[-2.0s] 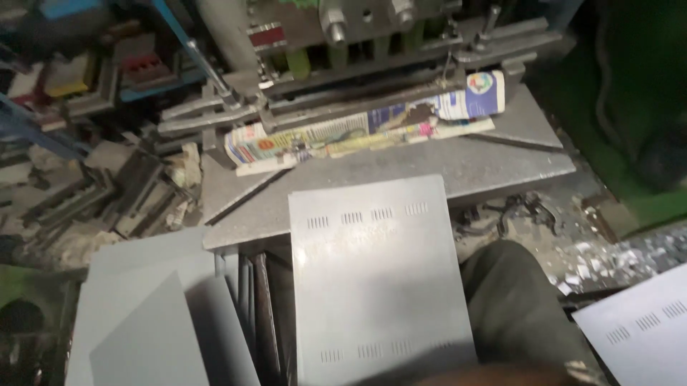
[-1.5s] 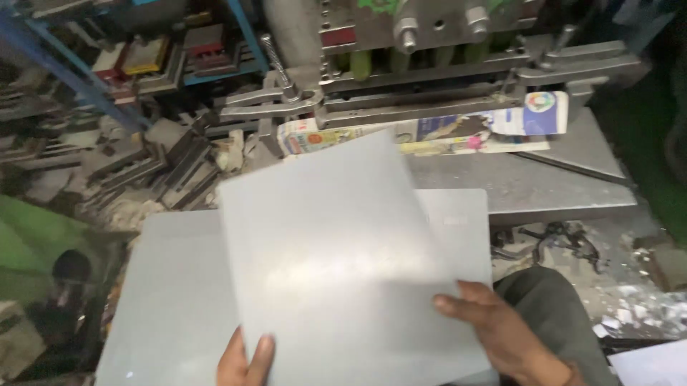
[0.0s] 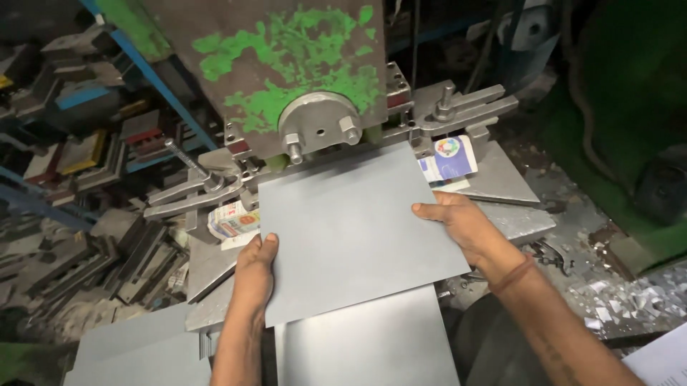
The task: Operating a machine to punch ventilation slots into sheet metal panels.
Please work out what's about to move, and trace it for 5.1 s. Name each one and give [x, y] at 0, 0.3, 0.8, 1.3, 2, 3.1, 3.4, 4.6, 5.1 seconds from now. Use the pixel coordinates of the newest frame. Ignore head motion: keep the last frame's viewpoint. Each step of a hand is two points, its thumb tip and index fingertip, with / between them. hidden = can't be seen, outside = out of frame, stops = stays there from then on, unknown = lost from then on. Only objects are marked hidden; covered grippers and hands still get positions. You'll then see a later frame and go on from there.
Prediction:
grey sheet metal panel: [356, 234] [349, 247] outside [342, 299] [348, 229] [360, 358] stops
grey sheet metal panel: [140, 356] [140, 356] [140, 356] [140, 356] [140, 356] [253, 326] [286, 318] [365, 226] [369, 231]
left hand: [271, 240]/[282, 237] [279, 249]/[274, 234] [254, 323]/[267, 293] [294, 324]/[274, 297] [274, 262]/[277, 241] unknown
right hand: [419, 211]/[413, 209] [424, 218]/[417, 215] [361, 323]/[344, 258] [445, 231]/[438, 240] [417, 188]/[407, 187] [448, 327]/[445, 299] [408, 319]/[380, 317] [425, 201]/[427, 183] [434, 232]/[437, 228]

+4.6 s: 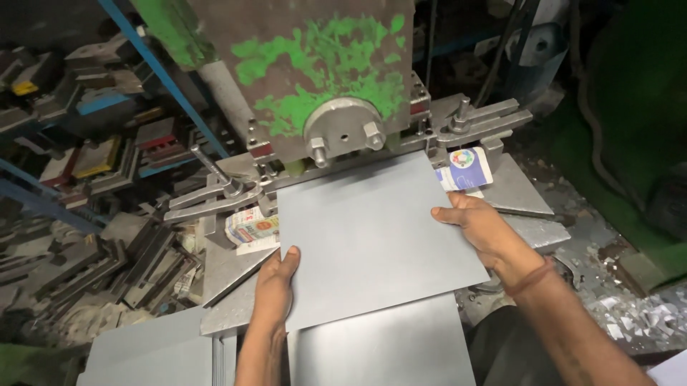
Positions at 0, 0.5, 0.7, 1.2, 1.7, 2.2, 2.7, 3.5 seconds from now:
grey sheet metal panel: [374, 238] [377, 247] [346, 307] [370, 297] [375, 230] [367, 239] [372, 232] [380, 352]
left hand: [292, 253]/[301, 248] [296, 283]/[299, 267] [261, 327]/[268, 309] [288, 324]/[232, 292] [293, 248]/[293, 230] [293, 250]/[290, 230] [294, 246]/[295, 226] outside/[296, 362]
right hand: [439, 216]/[439, 198] [448, 248]/[450, 243] [441, 297]/[444, 256] [428, 274]/[420, 272] [440, 193]/[438, 198] [432, 194]/[421, 188] [432, 191]/[426, 189] [442, 345]/[448, 327]

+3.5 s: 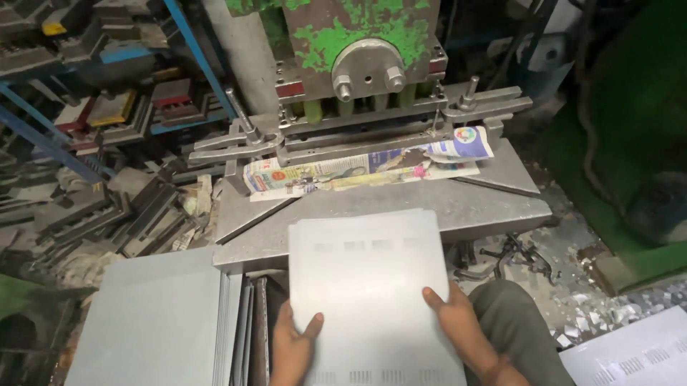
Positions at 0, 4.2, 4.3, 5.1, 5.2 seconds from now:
grey sheet metal panel: [370, 306] [374, 240] stops
grey sheet metal panel: [148, 322] [296, 284] [352, 261] [380, 196] [380, 196]
left hand: [318, 321]/[296, 301] [214, 367]/[207, 347] [270, 317]/[267, 299] [312, 182]/[318, 180] [311, 181]/[317, 179]
right hand: [429, 294]/[436, 283] [425, 293]/[410, 300] [458, 270]/[444, 276] [444, 174]/[440, 175] [443, 175]/[440, 176]

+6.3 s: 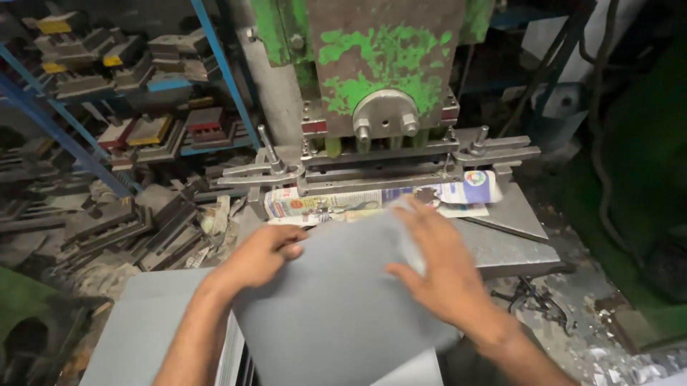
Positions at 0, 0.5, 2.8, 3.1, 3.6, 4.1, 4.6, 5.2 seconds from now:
grey sheet metal panel: [338, 306] [391, 253] hidden [367, 314] stops
grey sheet metal panel: [140, 338] [140, 338] [336, 295] [392, 245] [397, 226] [396, 220] [348, 298] [393, 243]
left hand: [299, 252]/[307, 245] [324, 275]/[313, 272] [281, 336]/[280, 322] [320, 250]/[320, 251] [326, 219]/[334, 222] [328, 218]/[332, 214] [306, 274]/[313, 267] [326, 269]/[329, 259]
right hand: [396, 271]/[399, 216] [459, 248]/[450, 254] [429, 301]/[416, 295] [464, 247]/[452, 244] [457, 215]/[446, 209] [457, 215]/[457, 209] [399, 286]/[401, 227] [459, 229]/[449, 231]

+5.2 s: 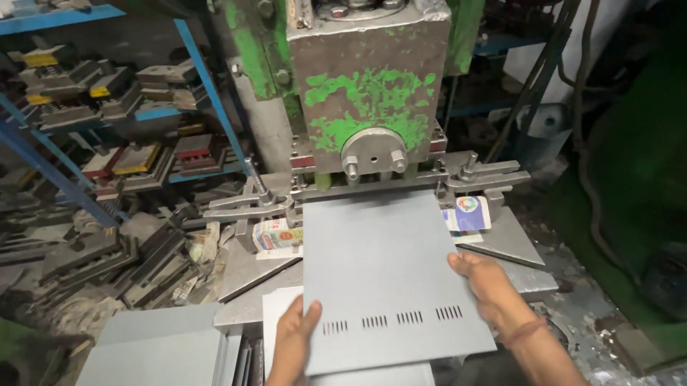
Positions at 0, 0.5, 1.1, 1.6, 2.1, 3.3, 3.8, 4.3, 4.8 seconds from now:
grey sheet metal panel: [386, 279] [391, 249] [386, 256] [352, 341] hidden [363, 368] stops
grey sheet metal panel: [148, 354] [148, 354] [148, 354] [227, 344] [321, 332] [390, 251] [383, 275] [335, 365] [391, 265]
left hand: [318, 305]/[321, 292] [319, 263]/[323, 253] [180, 309]/[194, 303] unknown
right hand: [455, 258]/[445, 260] [446, 229]/[437, 228] [448, 234]/[443, 232] [444, 348]/[446, 322] [429, 315]/[411, 320] [448, 228]/[454, 231] [450, 282]/[458, 293] [390, 303]/[395, 288] [461, 251]/[448, 253]

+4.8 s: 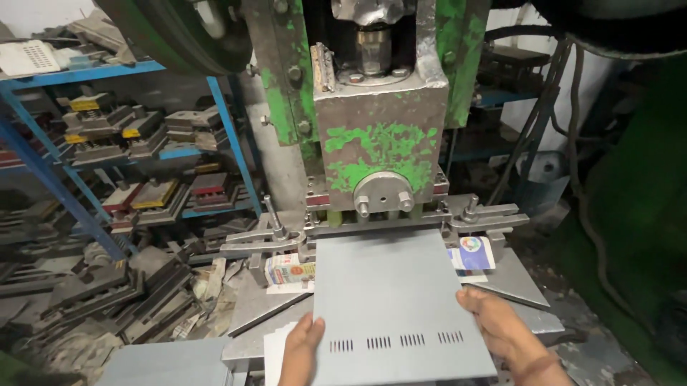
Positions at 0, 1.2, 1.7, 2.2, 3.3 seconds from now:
grey sheet metal panel: [395, 306] [376, 325] [388, 364] stops
grey sheet metal panel: [163, 367] [163, 367] [214, 374] [252, 380] [416, 274]
left hand: [319, 324]/[318, 315] [305, 345]/[312, 334] unknown
right hand: [462, 295]/[451, 296] [456, 322]/[449, 331] outside/[466, 365] [394, 377]/outside [452, 284]/[444, 276]

